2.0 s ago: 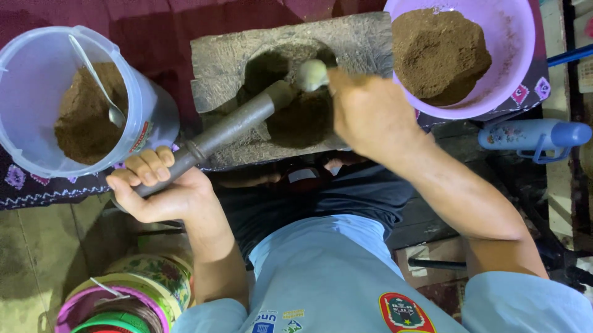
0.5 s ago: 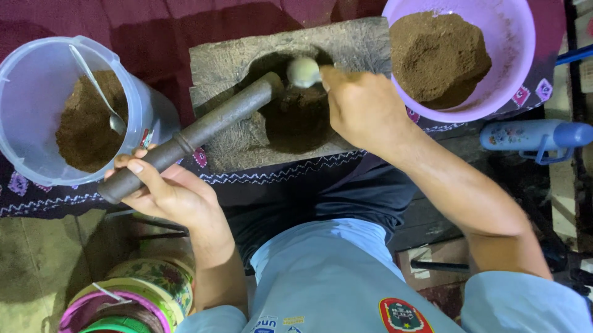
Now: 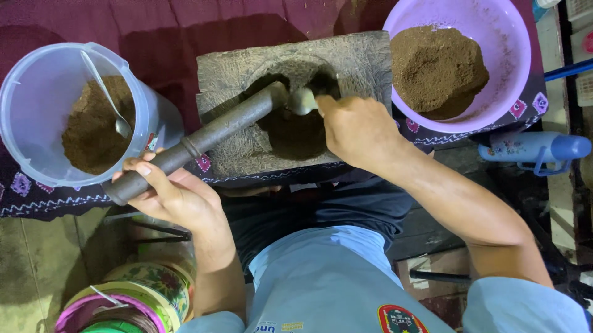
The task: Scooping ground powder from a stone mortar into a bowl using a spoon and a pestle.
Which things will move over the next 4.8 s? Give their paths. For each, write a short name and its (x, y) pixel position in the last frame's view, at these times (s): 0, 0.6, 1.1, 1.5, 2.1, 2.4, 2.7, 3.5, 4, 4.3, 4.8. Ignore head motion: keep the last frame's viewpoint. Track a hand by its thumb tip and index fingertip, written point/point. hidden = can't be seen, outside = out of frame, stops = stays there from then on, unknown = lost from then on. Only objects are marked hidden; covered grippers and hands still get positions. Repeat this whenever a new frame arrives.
metal spoon: (312, 103) (322, 86) (312, 88) (303, 83) (306, 91) (305, 84) (307, 74) (295, 82) (304, 98) (307, 99) (315, 87)
left hand: (140, 164)/(119, 173) (146, 160)/(129, 166) (152, 162)/(135, 167) (157, 167)/(134, 172) (158, 167)/(132, 171) (157, 167)/(135, 173) (156, 170)/(132, 171) (158, 169)/(132, 173) (158, 168)/(126, 173) (170, 168)/(126, 173) (171, 168)/(126, 175)
right hand: (332, 112)/(322, 103) (343, 99)/(334, 95) (336, 104)/(328, 100) (325, 101)/(322, 100) (329, 103)/(326, 104) (330, 98)/(328, 99) (335, 96)/(319, 76) (324, 91)/(307, 76) (327, 109)/(315, 89) (331, 112)/(319, 90) (343, 102)/(336, 97)

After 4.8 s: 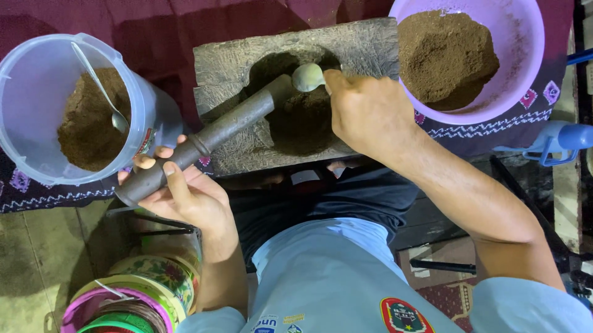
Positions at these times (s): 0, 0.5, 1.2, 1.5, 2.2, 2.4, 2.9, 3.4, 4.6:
metal spoon: (318, 79) (309, 76) (315, 72) (307, 74) (308, 78) (298, 82) (315, 86) (321, 86) (313, 74)
left hand: (169, 166)/(123, 174) (172, 165)/(127, 173) (171, 165)/(132, 171) (171, 165)/(131, 171) (171, 164)/(131, 172) (176, 165)/(131, 175) (167, 160)/(121, 165) (160, 148)/(115, 151) (139, 161)/(151, 166)
right hand: (348, 94)/(340, 89) (339, 98)/(329, 82) (349, 94)/(340, 85) (338, 97)/(327, 80) (339, 101)/(330, 84) (325, 96)/(321, 88) (342, 102)/(335, 87) (341, 93)/(336, 89) (343, 86)/(328, 76)

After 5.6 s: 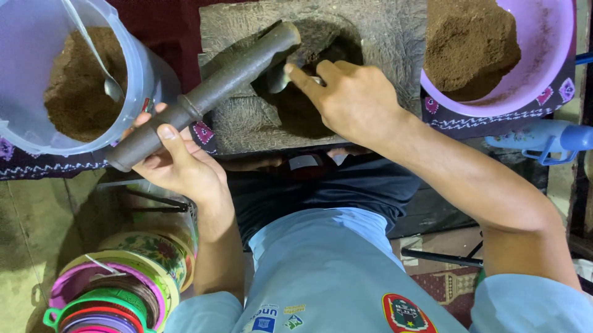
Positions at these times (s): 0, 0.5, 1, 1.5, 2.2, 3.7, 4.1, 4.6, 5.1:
dark metal pestle: (203, 97) (204, 95) (204, 95) (207, 94) (205, 95) (203, 100) (202, 102) (215, 48) (225, 48)
metal spoon: (288, 79) (286, 77) (287, 80) (298, 84) (287, 76) (332, 66) (325, 79) (327, 80) (316, 72)
left hand: (162, 128)/(132, 129) (164, 129)/(133, 129) (164, 130)/(127, 133) (165, 130)/(130, 132) (166, 130)/(131, 132) (164, 131)/(134, 125) (102, 121)/(135, 136) (116, 64)/(133, 85) (140, 77)/(162, 60)
right hand: (327, 84)/(292, 64) (322, 89)/(289, 63) (322, 88)/(289, 66) (332, 88)/(299, 67) (325, 89)/(292, 65) (363, 69)/(368, 70) (360, 79)/(362, 78) (365, 80)/(361, 78) (345, 62)/(351, 65)

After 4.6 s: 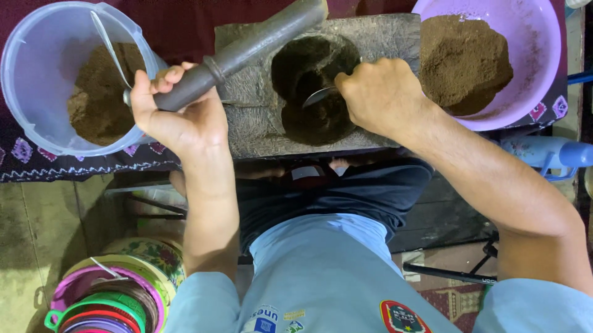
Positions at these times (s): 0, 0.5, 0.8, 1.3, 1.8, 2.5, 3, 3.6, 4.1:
dark metal pestle: (225, 61) (233, 61) (234, 66) (243, 75) stops
metal spoon: (326, 92) (316, 84) (305, 84) (316, 55) (318, 85) (320, 96) (329, 91) (328, 51) (308, 74)
left hand: (137, 74)/(151, 93) (157, 86)/(176, 72) (156, 92)/(186, 76) (165, 102)/(199, 82) (207, 146)/(200, 139) (264, 23)/(253, 8) (263, 25)/(255, 20) stops
right hand: (362, 92)/(358, 91) (343, 75)/(349, 78) (336, 75)/(336, 68) (354, 64)/(344, 61) (357, 88)/(344, 81) (351, 99)/(358, 98) (370, 85)/(363, 81) (364, 61)/(353, 54) (353, 81)/(335, 68)

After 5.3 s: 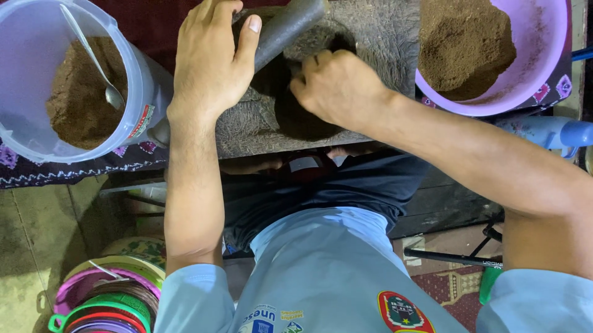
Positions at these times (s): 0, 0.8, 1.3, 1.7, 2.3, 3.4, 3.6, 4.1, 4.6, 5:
metal spoon: hidden (299, 102) (315, 106) (314, 69) (316, 79) (316, 78) (316, 78) (327, 107) (325, 97) (324, 89)
right hand: (315, 81)/(315, 83) (316, 99)/(327, 107) (332, 90)/(352, 104) (339, 61)/(352, 68) (333, 68)/(355, 76) (344, 87)/(353, 96) (345, 68)/(353, 76) (358, 90)/(372, 96) (354, 94)/(362, 93) (358, 86)/(358, 86)

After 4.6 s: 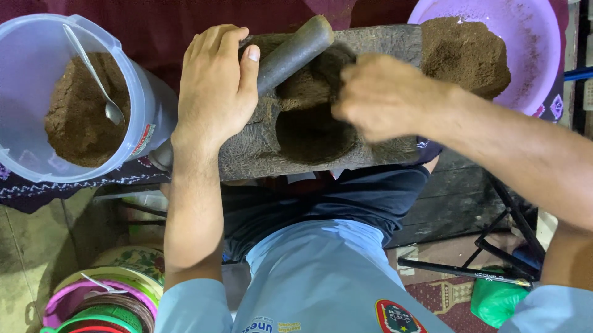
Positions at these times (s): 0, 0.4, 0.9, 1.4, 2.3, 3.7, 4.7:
metal spoon: (328, 122) (327, 113) (317, 105) (318, 94) (312, 85) (307, 92) (324, 73)
right hand: (356, 120)/(364, 120) (360, 112)/(360, 112) (340, 100)/(349, 104) (336, 85)/(354, 90) (348, 99)/(324, 80) (346, 100)/(326, 89) (358, 86)/(341, 76)

